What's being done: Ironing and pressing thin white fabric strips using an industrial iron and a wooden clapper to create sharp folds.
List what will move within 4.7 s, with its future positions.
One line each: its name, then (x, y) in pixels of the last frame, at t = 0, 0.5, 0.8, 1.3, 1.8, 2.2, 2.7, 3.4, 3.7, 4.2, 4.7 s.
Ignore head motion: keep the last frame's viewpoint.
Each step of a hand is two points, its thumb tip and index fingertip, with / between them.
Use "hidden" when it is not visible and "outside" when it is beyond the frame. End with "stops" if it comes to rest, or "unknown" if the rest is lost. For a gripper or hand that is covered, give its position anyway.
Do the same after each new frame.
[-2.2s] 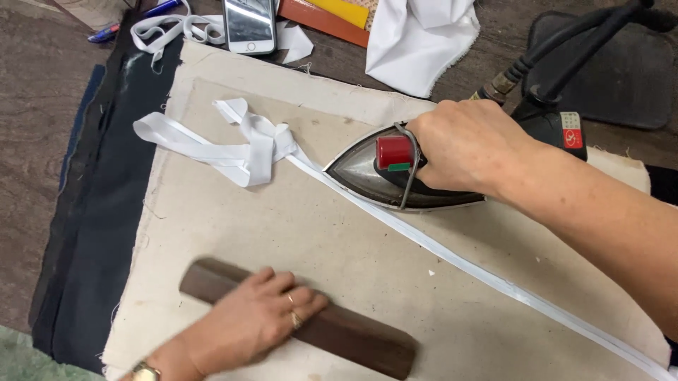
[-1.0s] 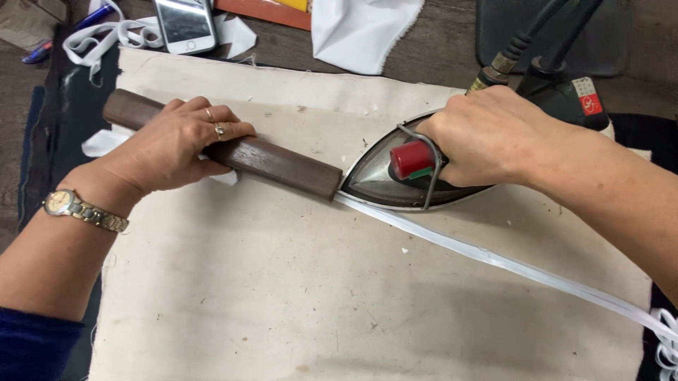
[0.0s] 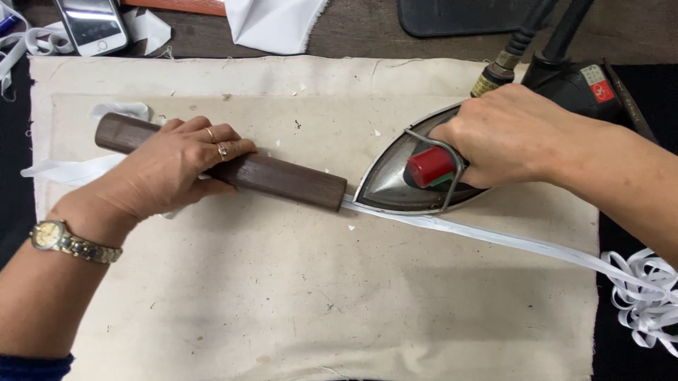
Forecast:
industrial steam iron with red button: (466, 153) (521, 171) (548, 180) (563, 159) (553, 161) (555, 160) (573, 160) stops
dark wooden clapper: (220, 163) (269, 173) (294, 176) (321, 181) (354, 185) (335, 170) (188, 248) (207, 305) stops
long thin white fabric strip: (366, 210) (366, 210) (366, 210) (366, 210) (366, 210) (366, 210) (366, 210) (370, 189) (301, 187) (359, 185) (373, 185)
left hand: (228, 190)/(254, 144) (268, 197)/(303, 159) (289, 199)/(327, 163) (324, 205)/(353, 169) (368, 210)/(385, 169) (334, 181)/(368, 158) (170, 233)/(167, 238) (196, 172)/(188, 169) (142, 155)/(138, 153) (304, 187)/(312, 161) (220, 184)/(215, 176)
right hand: (464, 161)/(470, 162) (519, 177)/(527, 181) (544, 188)/(551, 192) (544, 147)/(554, 152) (543, 142)/(554, 148) (526, 140)/(553, 121) outside (607, 270)/(600, 259) (503, 261)/(502, 243) (506, 279)/(523, 249) (596, 256)/(588, 251)

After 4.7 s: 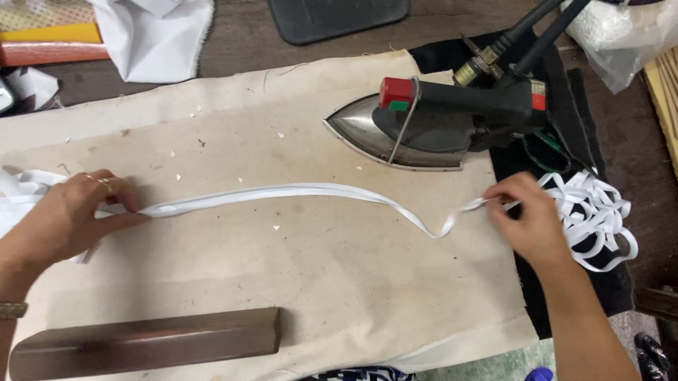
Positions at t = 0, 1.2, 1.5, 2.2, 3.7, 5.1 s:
industrial steam iron with red button: (432, 125) (432, 125) (432, 125) (432, 125) (432, 152) (417, 165)
long thin white fabric strip: (307, 189) (331, 200) (339, 199) (342, 198) (296, 205) (276, 205)
left hand: (139, 220)/(132, 213) (313, 196)/(313, 187) (320, 207)/(319, 195) (323, 217)/(318, 214) (309, 213)/(314, 212) (285, 210)/(291, 207)
right hand: (492, 201)/(484, 198) (406, 209)/(393, 201) (376, 207)/(367, 201) (382, 214)/(370, 209) (422, 157)/(433, 158) (410, 176)/(422, 177)

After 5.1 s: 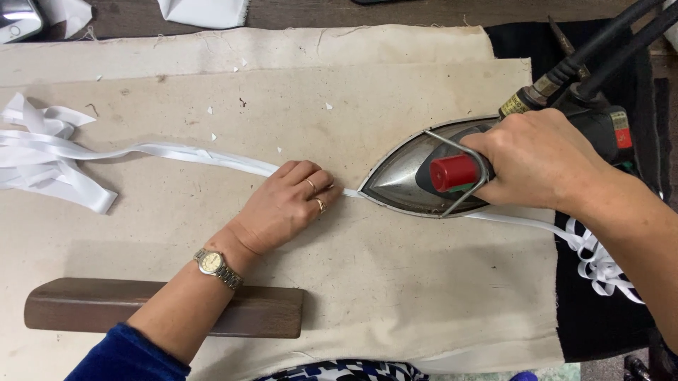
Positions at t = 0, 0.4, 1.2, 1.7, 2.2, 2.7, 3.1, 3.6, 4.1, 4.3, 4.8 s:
industrial steam iron with red button: (489, 164) (487, 163) (474, 165) (469, 163) (460, 163) (456, 163) (452, 162) (441, 162) (432, 160) (426, 159) (422, 160)
long thin white fabric strip: (351, 193) (352, 192) (336, 192) (334, 191) (323, 190) (321, 190) (319, 189) (305, 189) (300, 188) (294, 187) (284, 186)
left hand: (331, 190)/(337, 188) (339, 192)/(344, 190) (318, 190)/(325, 187) (321, 191)/(324, 187) (306, 193)/(318, 178) (307, 192)/(310, 187) (307, 191)/(308, 188) (282, 186)/(293, 182) (287, 189)/(290, 185) (283, 187)/(292, 183) (263, 181)/(270, 180)
right hand: (476, 174)/(489, 177) (469, 173)/(491, 178) (462, 173)/(478, 179) (458, 171)/(470, 176) (453, 172)/(461, 176) (446, 173)/(456, 173) (441, 168)/(453, 171) (438, 172)/(446, 174) (423, 172)/(435, 170) (416, 172)/(422, 168) (417, 172)/(438, 169)

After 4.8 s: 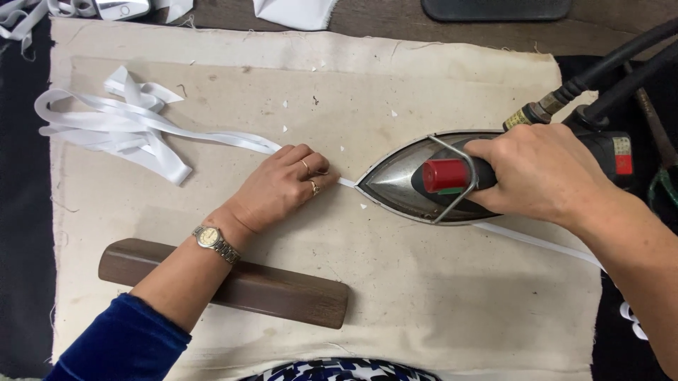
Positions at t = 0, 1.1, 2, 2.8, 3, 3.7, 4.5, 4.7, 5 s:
industrial steam iron with red button: (487, 175) (468, 171) (453, 168) (439, 163) (438, 162) (437, 163) (420, 156) stops
long thin white fabric strip: (345, 182) (332, 178) (318, 174) (285, 162) (296, 166) (300, 168) (288, 165) (278, 160) (280, 162)
left hand: (327, 174)/(334, 174) (315, 173)/(320, 173) (300, 170)/(310, 169) (251, 155)/(267, 146) (280, 165)/(283, 158) (278, 163)/(288, 162) (272, 159)/(285, 156) (258, 153)/(273, 151) (264, 160)/(268, 158)
right hand: (477, 185)/(501, 185) (447, 182)/(470, 177) (432, 175)/(459, 175) (415, 171)/(443, 169) (416, 171)/(440, 166) (414, 171)/(438, 165) (402, 164)/(428, 161) stops

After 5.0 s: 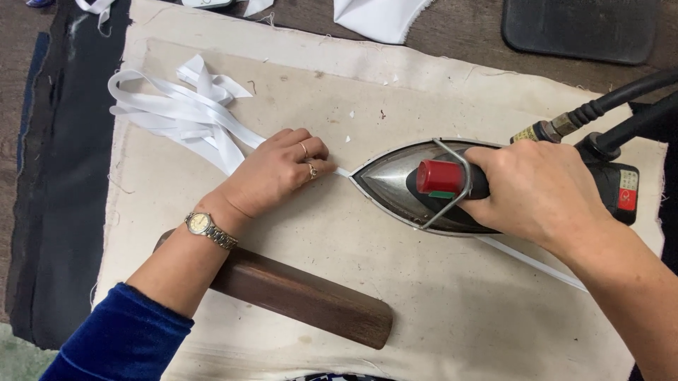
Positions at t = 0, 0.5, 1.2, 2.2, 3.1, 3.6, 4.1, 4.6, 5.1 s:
industrial steam iron with red button: (487, 186) (474, 181) (472, 180) (460, 175) (449, 169) (446, 167) (455, 171) (449, 169) (440, 165)
long thin white fabric strip: (342, 173) (336, 169) (333, 170) (320, 166) (311, 161) (308, 163) (314, 165) (312, 163) (300, 160)
left hand: (328, 168)/(330, 166) (325, 166)/(334, 163) (317, 165)/(320, 168) (307, 160)/(310, 167) (300, 160)/(305, 162) (291, 150)/(299, 155) (300, 152)/(306, 158) (299, 151)/(298, 161) (286, 152)/(288, 156)
right hand: (469, 191)/(493, 194) (456, 184)/(477, 185) (451, 182)/(477, 181) (442, 178)/(468, 180) (429, 172)/(455, 173) (426, 171)/(452, 171) (434, 174)/(461, 178) (431, 173)/(456, 175) (420, 171)/(444, 170)

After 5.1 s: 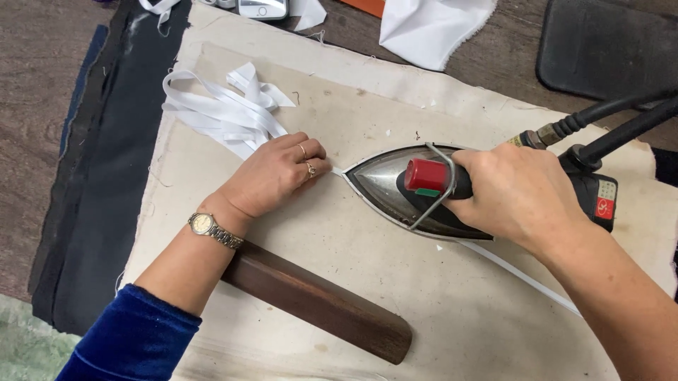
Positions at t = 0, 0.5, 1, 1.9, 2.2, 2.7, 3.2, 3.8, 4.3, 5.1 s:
industrial steam iron with red button: (474, 190) (470, 188) (473, 189) (450, 182) (449, 184) (462, 188) (477, 196) (563, 234) (633, 270) (670, 230)
dark wooden clapper: (300, 293) (300, 293) (300, 293) (301, 294) (287, 283) (211, 133) (226, 132) (307, 158) (368, 185) (413, 207)
long thin white fabric strip: (337, 171) (335, 170) (335, 170) (309, 166) stops
left hand: (324, 163)/(325, 167) (327, 166)/(331, 162) (324, 163)/(324, 165) (319, 322)/(335, 271) (281, 294)/(313, 268) (223, 160)/(238, 111) (236, 161)/(257, 115) (309, 180)/(343, 149) (371, 204)/(406, 179) (420, 228)/(457, 209)
right hand: (454, 194)/(478, 196) (447, 189)/(472, 191) (449, 191)/(470, 192) (425, 179)/(451, 185) (437, 185)/(442, 174) (449, 191)/(451, 184) (466, 198)/(466, 192) (549, 238)/(571, 244) (614, 275)/(636, 281) (634, 207)/(662, 217)

